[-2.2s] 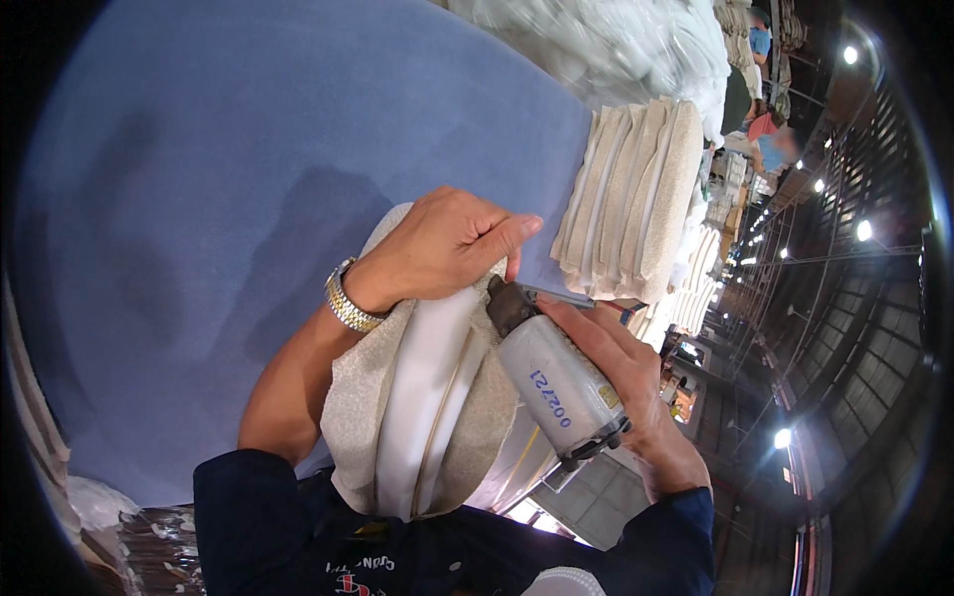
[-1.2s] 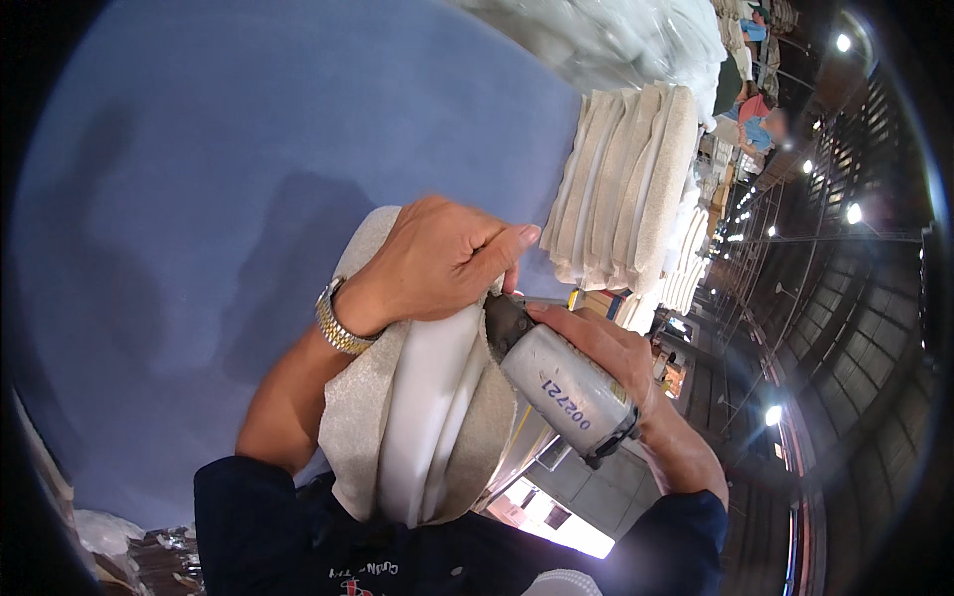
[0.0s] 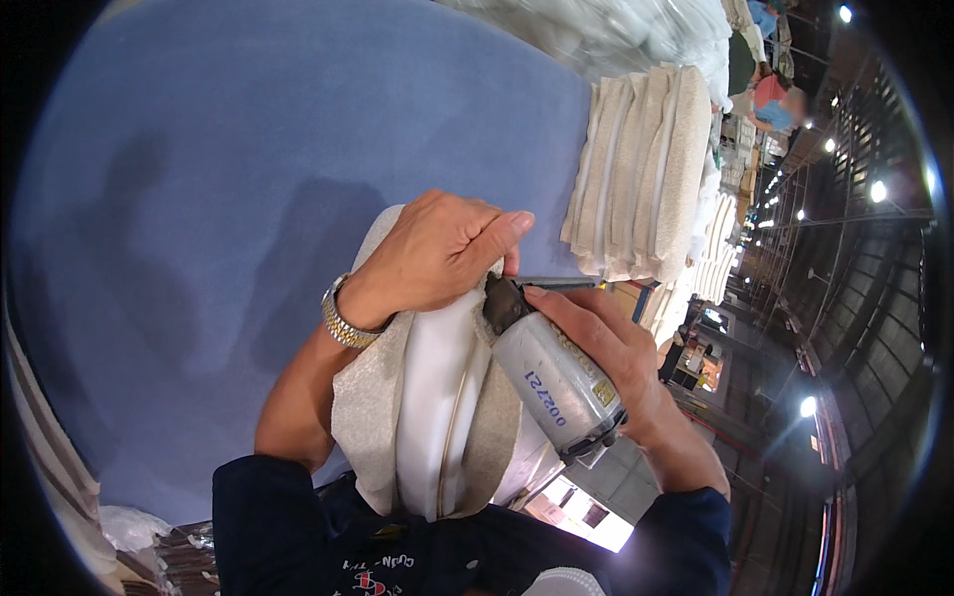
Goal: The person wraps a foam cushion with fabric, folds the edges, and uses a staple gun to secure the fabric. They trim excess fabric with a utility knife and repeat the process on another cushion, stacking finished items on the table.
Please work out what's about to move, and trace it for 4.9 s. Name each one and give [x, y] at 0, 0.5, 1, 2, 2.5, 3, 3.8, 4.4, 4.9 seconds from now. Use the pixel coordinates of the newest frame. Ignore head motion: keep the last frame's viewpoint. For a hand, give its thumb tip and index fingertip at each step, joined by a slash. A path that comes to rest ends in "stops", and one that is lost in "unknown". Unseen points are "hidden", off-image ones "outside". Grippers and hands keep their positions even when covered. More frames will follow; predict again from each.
beige fabric-covered foam cushion: [429, 372] [430, 373] [426, 374] [408, 394] [545, 583] [507, 590] [538, 578] outside outside
silver pneumatic staple gun: [552, 368] [555, 360] [559, 359] [542, 329] [483, 361] stops
left hand: [528, 221]/[501, 263] [521, 209]/[506, 258] [518, 207]/[509, 256] [487, 167]/[499, 163] outside/[746, 560] outside [566, 593]/outside outside outside
right hand: [546, 366]/[531, 290] [548, 371]/[534, 276] [547, 370]/[529, 274] [516, 340]/[540, 289] [589, 484]/[587, 398] [596, 561]/[569, 539] [631, 505]/[600, 514] [604, 589]/outside [462, 589]/[420, 565]

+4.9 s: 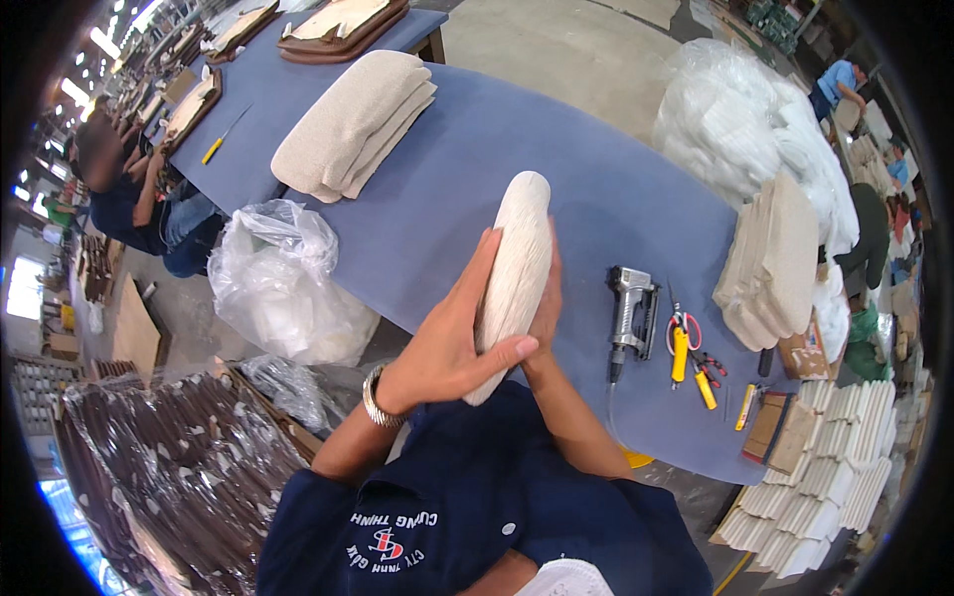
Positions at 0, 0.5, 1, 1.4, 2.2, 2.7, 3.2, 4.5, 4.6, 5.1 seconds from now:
beige fabric-covered foam cushion: [513, 283] [504, 289] [483, 306] [476, 249] [491, 242] [524, 258] [571, 272] [517, 339] [516, 338] [532, 286]
left hand: [529, 349]/[491, 235] [512, 373]/[465, 269] [524, 189]/[513, 143] [498, 251]/[441, 185] [503, 271]/[512, 184] [500, 279]/[526, 220] [540, 342]/[556, 254] [541, 330]/[556, 262] [549, 319]/[572, 257] [588, 236]/[591, 197]
right hand: [546, 273]/[546, 224] [546, 279]/[535, 228] [557, 169]/[523, 138] [511, 134]/[487, 138] [550, 127]/[529, 144] [612, 149]/[579, 153] [686, 171]/[652, 160] [578, 319]/[584, 319] [586, 316]/[588, 316] [600, 213]/[608, 221]

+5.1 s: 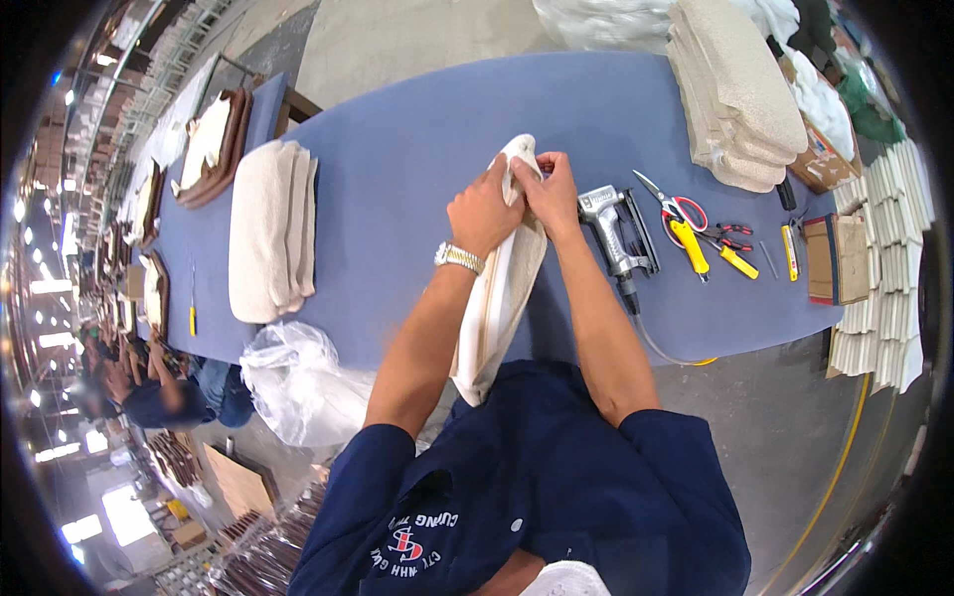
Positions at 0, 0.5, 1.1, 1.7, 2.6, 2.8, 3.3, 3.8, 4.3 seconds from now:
beige fabric-covered foam cushion: [499, 276] [455, 255] [449, 255] [447, 255] [473, 254] [476, 255] [457, 247] [441, 254] [446, 256]
left hand: [521, 194]/[500, 152] [478, 166]/[458, 145] [472, 143]/[459, 123] [473, 143]/[457, 121] [496, 146]/[485, 139] [500, 145]/[488, 141] [485, 144]/[472, 123] [462, 138]/[448, 129] [465, 138]/[450, 137]
right hand: [521, 161]/[537, 161] [490, 145]/[493, 142] [474, 134]/[474, 122] [478, 132]/[479, 118] [497, 132]/[505, 133] [503, 133]/[511, 135] [488, 133]/[495, 126] [463, 133]/[463, 127] [468, 131]/[468, 125]

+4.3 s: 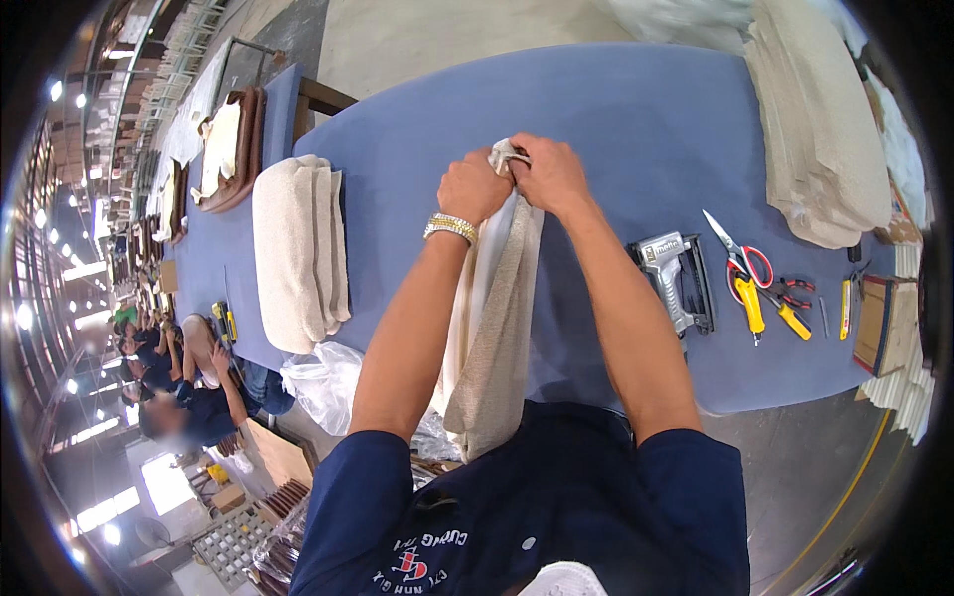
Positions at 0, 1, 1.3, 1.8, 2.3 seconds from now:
beige fabric-covered foam cushion: [489, 310] [540, 319] [549, 320] [536, 318] [499, 306]
left hand: [508, 168]/[490, 160] [559, 202]/[538, 172] [576, 205]/[553, 172] [563, 193]/[541, 160] [536, 188]/[521, 150]
right hand: [512, 162]/[512, 151] [575, 180]/[578, 180] [591, 184]/[592, 188] [568, 185]/[574, 177] [541, 174]/[543, 161]

